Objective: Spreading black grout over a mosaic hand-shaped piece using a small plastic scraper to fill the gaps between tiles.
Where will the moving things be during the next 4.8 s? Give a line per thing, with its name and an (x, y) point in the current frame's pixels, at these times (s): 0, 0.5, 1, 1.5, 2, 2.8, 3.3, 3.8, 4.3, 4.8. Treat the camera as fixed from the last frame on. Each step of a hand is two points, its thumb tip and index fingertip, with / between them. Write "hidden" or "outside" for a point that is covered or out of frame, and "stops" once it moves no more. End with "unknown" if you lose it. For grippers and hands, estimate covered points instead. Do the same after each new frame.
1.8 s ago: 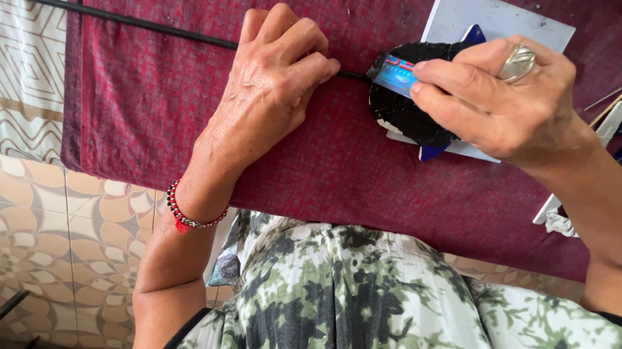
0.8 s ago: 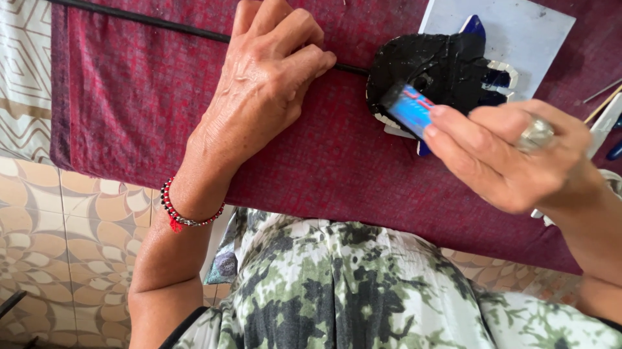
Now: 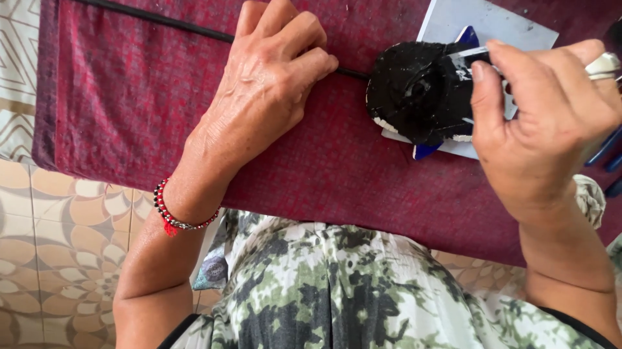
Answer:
small blue plastic scraper: (472, 62) (415, 81) (390, 114) (386, 136) (394, 123) (392, 126) (402, 139) (387, 117) (425, 122) (407, 126)
right hand: (482, 53)/(488, 50) (414, 83)/(420, 84) (388, 123)/(391, 127) (396, 153)/(391, 151) (412, 131)/(408, 134) (420, 127)/(408, 140) (436, 144)/(414, 153) (413, 117)/(403, 128) (447, 129)/(447, 138) (409, 137)/(410, 137)

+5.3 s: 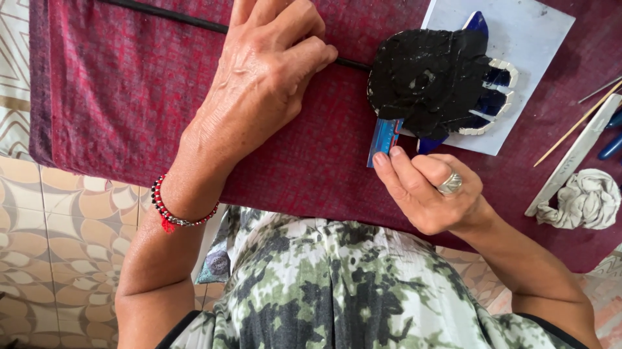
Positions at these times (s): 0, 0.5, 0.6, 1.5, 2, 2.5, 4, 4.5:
small blue plastic scraper: (386, 138) (377, 148) (378, 150) (374, 144) (400, 137) (410, 155) (422, 159) (412, 149)
left hand: (326, 47)/(331, 58) (326, 44)/(327, 60) (327, 44)/(327, 59) (327, 45)/(330, 60) (330, 42)/(328, 60) (329, 40)/(327, 61) (340, 42)/(323, 63) (339, 41)/(327, 61)
right hand: (384, 155)/(380, 154) (375, 172)/(370, 167) (376, 179)/(372, 174) (369, 165)/(363, 165) (392, 161)/(389, 158) (418, 175)/(400, 179) (415, 183)/(414, 179) (413, 168)/(404, 171)

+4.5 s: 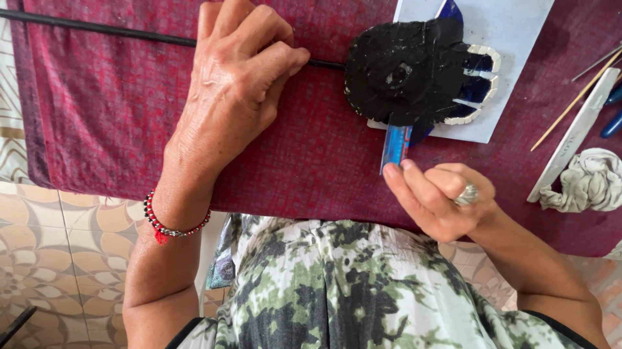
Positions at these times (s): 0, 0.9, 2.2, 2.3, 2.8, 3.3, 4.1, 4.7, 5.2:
small blue plastic scraper: (397, 144) (375, 89) (377, 59) (371, 77) (416, 53) (443, 44) (423, 56) (462, 92) (407, 103)
left hand: (304, 45)/(296, 65) (296, 48)/(302, 62) (293, 47)/(304, 59) (296, 47)/(304, 59) (297, 46)/(307, 56) (304, 49)/(308, 55) (311, 53)/(307, 61) stops
right hand: (400, 163)/(390, 167) (378, 110)/(370, 113) (377, 82)/(382, 84) (374, 100)/(380, 100) (416, 78)/(419, 80) (450, 68)/(451, 66) (462, 61)/(436, 64) (504, 103)/(481, 106) (439, 104)/(419, 107)

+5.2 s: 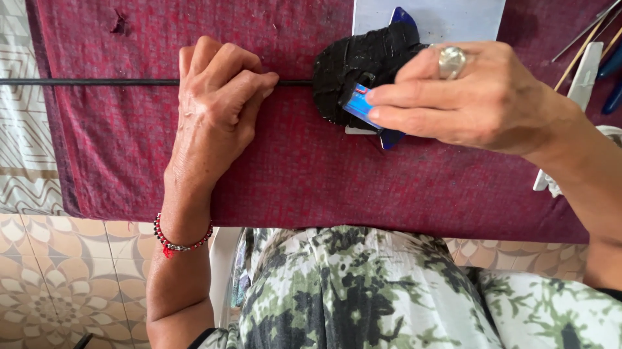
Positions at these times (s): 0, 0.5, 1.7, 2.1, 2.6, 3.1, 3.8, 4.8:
small blue plastic scraper: (363, 106) (408, 112) (447, 92) (449, 113) (421, 99) (442, 67) (443, 51) (412, 76)
left hand: (274, 76)/(277, 81) (275, 73)/(277, 80) (287, 82)/(304, 67) (306, 71)/(316, 73) (304, 70)/(313, 74) (301, 71)/(314, 73) (304, 71)/(310, 75) (303, 70)/(307, 78)
right hand: (392, 103)/(376, 108) (446, 119)/(436, 113) (461, 107)/(457, 109) (462, 124)/(457, 125) (439, 106)/(432, 111) (467, 75)/(455, 83) (465, 55)/(454, 63) (438, 77)/(423, 84)

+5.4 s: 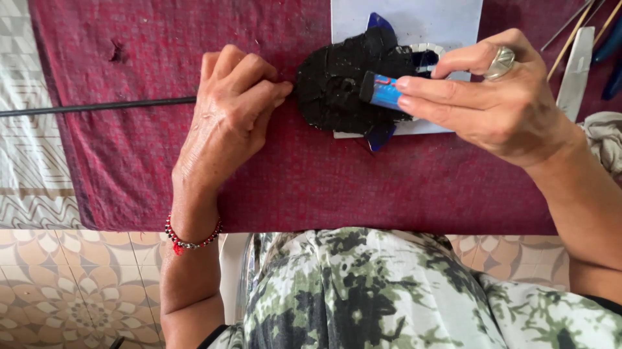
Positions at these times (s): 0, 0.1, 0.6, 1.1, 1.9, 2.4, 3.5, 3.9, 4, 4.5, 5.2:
small blue plastic scraper: (387, 92) (406, 94) (366, 129) (411, 118) (401, 119) (443, 103) (439, 122) (412, 110) (397, 105) (407, 98) (455, 70)
right hand: (416, 88)/(402, 98) (428, 89)/(418, 96) (391, 123)/(381, 132) (443, 114)/(427, 123) (420, 124)/(415, 131) (467, 120)/(454, 124) (458, 132)/(452, 134) (426, 99)/(436, 69) (412, 96)/(424, 74) (418, 86)/(432, 71) (466, 57)/(483, 46)

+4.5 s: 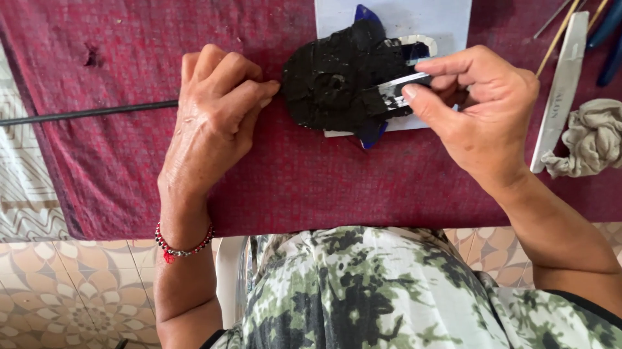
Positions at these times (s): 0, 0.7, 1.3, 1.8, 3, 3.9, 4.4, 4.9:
small blue plastic scraper: (397, 94) (444, 62) (450, 51) (446, 55) (323, 96) (343, 120) (369, 122) (381, 117)
left hand: (271, 85)/(275, 89) (271, 84)/(276, 88) (271, 84)/(276, 86) (271, 83)/(276, 87) (264, 84)/(272, 87) (256, 79)/(270, 82) stops
right hand: (407, 82)/(421, 65) (455, 49)/(473, 37) (460, 38)/(479, 24) (454, 41)/(473, 26) (331, 93)/(367, 103) (362, 113)/(394, 129) (382, 118)/(420, 142) (392, 111)/(430, 134)

